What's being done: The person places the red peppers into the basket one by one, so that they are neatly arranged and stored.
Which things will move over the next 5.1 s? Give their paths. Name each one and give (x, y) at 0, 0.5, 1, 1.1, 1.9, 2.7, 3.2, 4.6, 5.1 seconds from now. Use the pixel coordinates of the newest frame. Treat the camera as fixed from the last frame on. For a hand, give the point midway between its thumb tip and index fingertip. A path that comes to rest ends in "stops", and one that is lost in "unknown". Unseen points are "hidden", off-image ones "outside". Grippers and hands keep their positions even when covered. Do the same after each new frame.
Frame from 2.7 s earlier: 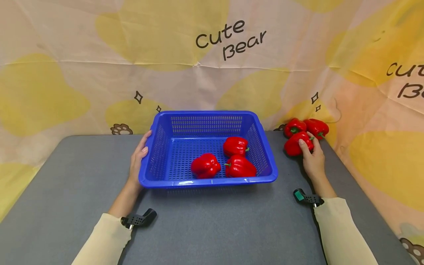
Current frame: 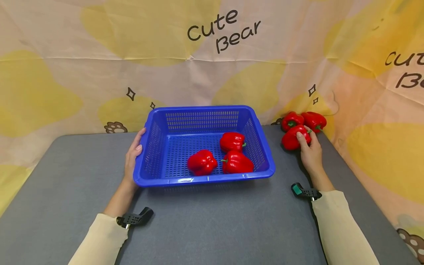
red bell pepper: (295, 138) (295, 138) (294, 138) (294, 138) (295, 138) (295, 138) (293, 130) (220, 105) (218, 111)
right hand: (300, 129) (299, 130) (299, 129) (299, 129) (299, 129) (301, 127) (298, 119) (222, 91) (216, 99)

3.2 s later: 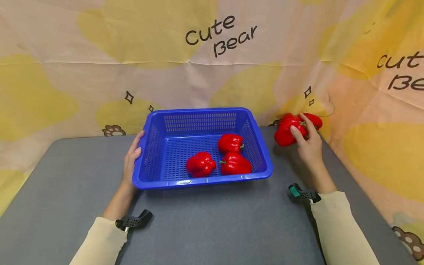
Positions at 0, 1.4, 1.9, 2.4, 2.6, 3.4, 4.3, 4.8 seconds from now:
red bell pepper: (290, 131) (218, 108) (217, 114) (217, 116) (215, 118) (206, 134) (203, 140) (203, 145)
right hand: (294, 120) (219, 94) (214, 102) (212, 106) (210, 109) (199, 129) (196, 136) (195, 142)

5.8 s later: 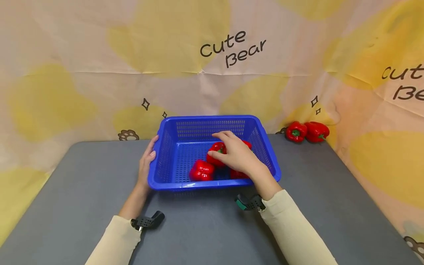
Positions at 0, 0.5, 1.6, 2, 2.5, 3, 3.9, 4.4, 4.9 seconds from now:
red bell pepper: (296, 132) (296, 132) (296, 132) (296, 130) (295, 131) (294, 131) (291, 133) (288, 138) (284, 142)
right hand: (208, 145) (233, 135) (294, 118) (289, 125) (288, 129) (290, 128) (290, 131) (286, 137) (282, 141)

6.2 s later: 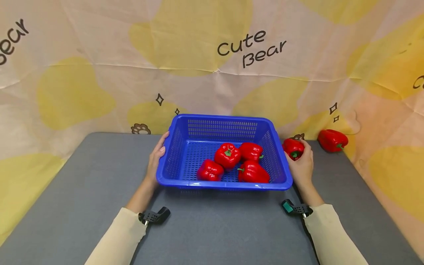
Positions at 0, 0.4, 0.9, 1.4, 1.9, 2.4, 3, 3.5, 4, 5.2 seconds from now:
red bell pepper: (293, 149) (295, 149) (307, 139) (305, 127) (283, 111) (245, 103) (210, 116) (199, 131) (192, 147) (192, 163)
right hand: (291, 146) (292, 146) (309, 133) (307, 122) (285, 106) (246, 96) (208, 110) (190, 125) (183, 145) (181, 163)

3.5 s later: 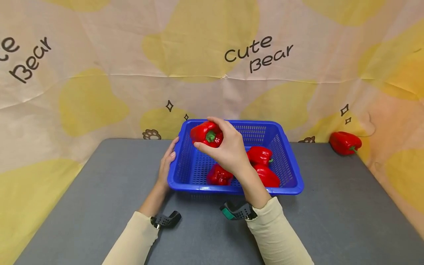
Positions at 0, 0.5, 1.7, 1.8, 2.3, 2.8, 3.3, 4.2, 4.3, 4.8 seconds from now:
red bell pepper: (207, 135) (201, 151) (201, 167) (201, 167) (202, 170) stops
right hand: (199, 130) (192, 149) (190, 167) (190, 167) (190, 170) (190, 171) (191, 168) (191, 168) (190, 168) (197, 160)

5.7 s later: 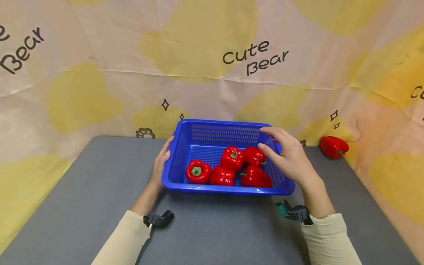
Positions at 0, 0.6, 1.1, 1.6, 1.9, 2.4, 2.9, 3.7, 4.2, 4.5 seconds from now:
right hand: (258, 139) (303, 133) (312, 146) (320, 147) (327, 145) (331, 143) (332, 143) (333, 140) (334, 140) (331, 140)

